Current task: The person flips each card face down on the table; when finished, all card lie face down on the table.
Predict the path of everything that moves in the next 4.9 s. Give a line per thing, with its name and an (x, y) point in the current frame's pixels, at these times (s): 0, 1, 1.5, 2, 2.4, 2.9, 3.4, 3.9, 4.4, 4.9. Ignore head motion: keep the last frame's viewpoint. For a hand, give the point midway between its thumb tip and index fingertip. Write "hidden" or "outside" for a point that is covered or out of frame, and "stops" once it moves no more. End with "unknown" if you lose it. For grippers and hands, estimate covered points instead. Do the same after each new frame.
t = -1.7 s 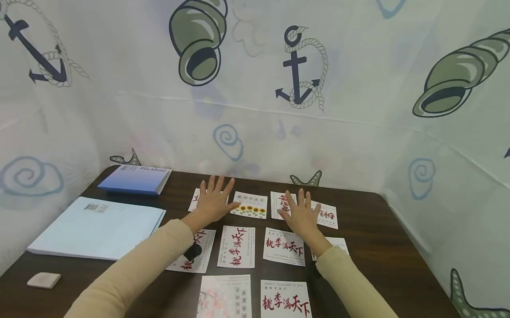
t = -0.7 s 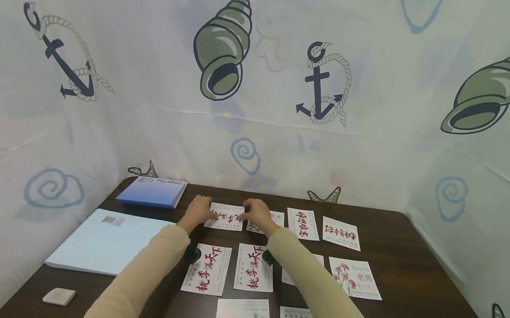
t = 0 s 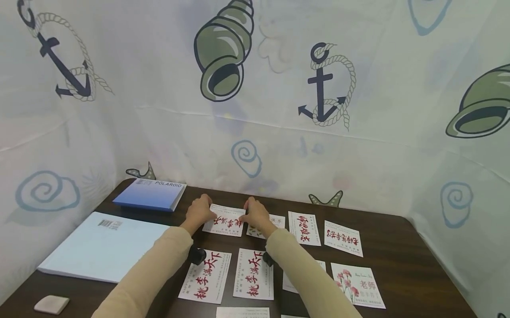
white card with red calligraphy: (226, 220) (225, 202) (221, 215) (220, 220) stops
sunflower card: (266, 226) (266, 226) (266, 226) (266, 226) (266, 226) (266, 226) (270, 223) (268, 219) (270, 211) (270, 216)
left hand: (206, 210) (211, 198) (200, 212) (199, 216) (200, 216) (210, 207) (249, 208) (247, 205) (255, 200) (246, 214)
right hand: (236, 213) (220, 206) (229, 217) (229, 226) (267, 214) (275, 220) (276, 218) (254, 220) (262, 212) (277, 219)

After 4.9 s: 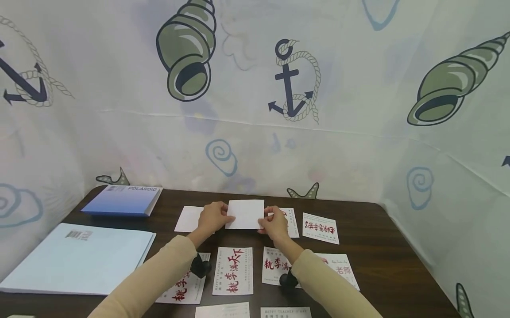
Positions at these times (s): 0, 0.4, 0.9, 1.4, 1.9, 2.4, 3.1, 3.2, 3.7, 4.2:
white card with red calligraphy: (285, 222) (285, 222) (285, 222) (285, 222) (283, 221) (284, 222) (283, 218) (285, 217) (292, 213) (288, 225)
left hand: (224, 213) (222, 222) (221, 222) (226, 214) (261, 207) (264, 207) (268, 202) (271, 203) (273, 212) (267, 222)
right hand: (254, 216) (253, 226) (277, 211) (284, 214) (285, 213) (285, 213) (270, 216) (274, 214) (293, 210) (291, 225)

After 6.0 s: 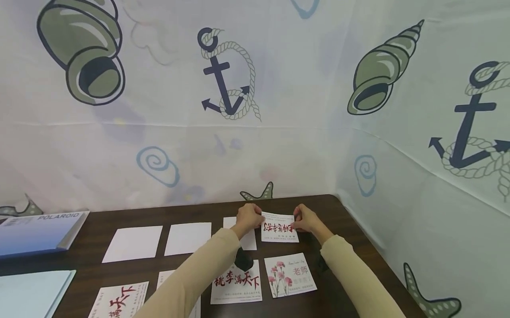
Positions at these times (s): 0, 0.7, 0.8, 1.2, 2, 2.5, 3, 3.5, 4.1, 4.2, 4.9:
white card with red calligraphy: (280, 227) (271, 226) (272, 224) (284, 214) (286, 228) (285, 228) stops
left hand: (255, 217) (256, 213) (258, 211) (269, 217) (263, 227) (262, 231) (259, 218) (185, 242) (91, 299) (91, 300) (88, 290)
right hand: (286, 220) (260, 226) (262, 225) (282, 212) (294, 226) (294, 227) (291, 214) (210, 243) (131, 289) (132, 290) (103, 307)

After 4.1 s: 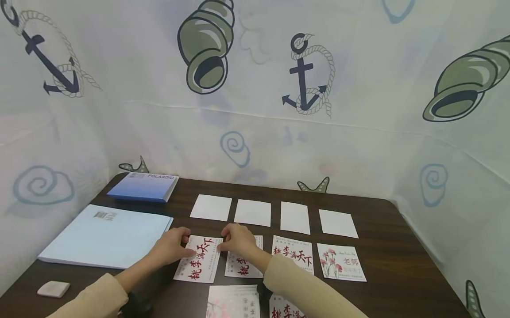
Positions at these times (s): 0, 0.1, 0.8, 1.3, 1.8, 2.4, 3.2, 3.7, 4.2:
white card with large red calligraphy: (198, 258) (200, 258) (200, 256) (202, 254) (202, 246) (200, 254) (206, 251) stops
white card with large red calligraphy: (244, 257) (244, 257) (244, 257) (244, 257) (244, 257) (244, 257) (245, 254) (247, 250) (249, 242)
left hand: (186, 243) (186, 243) (185, 235) (191, 232) (192, 236) (187, 242) (227, 234) (230, 229) (238, 221)
right hand: (214, 242) (214, 243) (198, 249) (187, 251) (208, 240) (218, 247) (254, 240) (237, 245) (239, 242)

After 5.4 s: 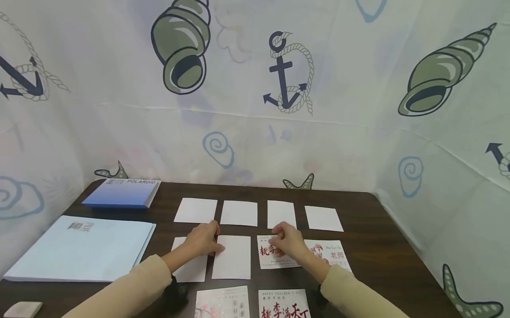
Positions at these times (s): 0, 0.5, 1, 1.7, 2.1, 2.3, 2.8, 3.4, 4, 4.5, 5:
left hand: (214, 243) (224, 237) (255, 234) (262, 230) (262, 237) (261, 240) (261, 239) (267, 234) (305, 235) (304, 234) (310, 230)
right hand: (263, 238) (284, 241) (280, 239) (271, 244) (292, 249) (293, 254) (332, 241) (334, 241) (335, 240) (326, 241) (317, 246)

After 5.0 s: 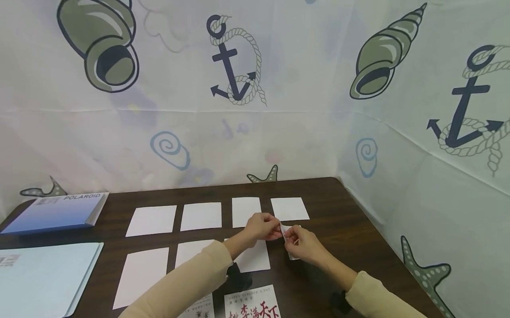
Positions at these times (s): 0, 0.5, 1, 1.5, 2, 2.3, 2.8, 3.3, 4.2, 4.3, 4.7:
card with red carnations: (288, 241) (300, 232) (298, 240) (297, 245) stops
card with pink blossoms: (198, 309) (198, 309) (198, 309) (198, 309) (198, 309) (198, 309) (198, 309) (198, 309) outside outside outside
left hand: (274, 224) (279, 229) (272, 233) (271, 236) (271, 236) (270, 230) (195, 277) outside (150, 314) (152, 312) (165, 303)
right hand: (280, 241) (298, 229) (307, 235) (308, 245) (308, 246) (297, 232) (219, 281) (197, 305) (187, 314) outside outside

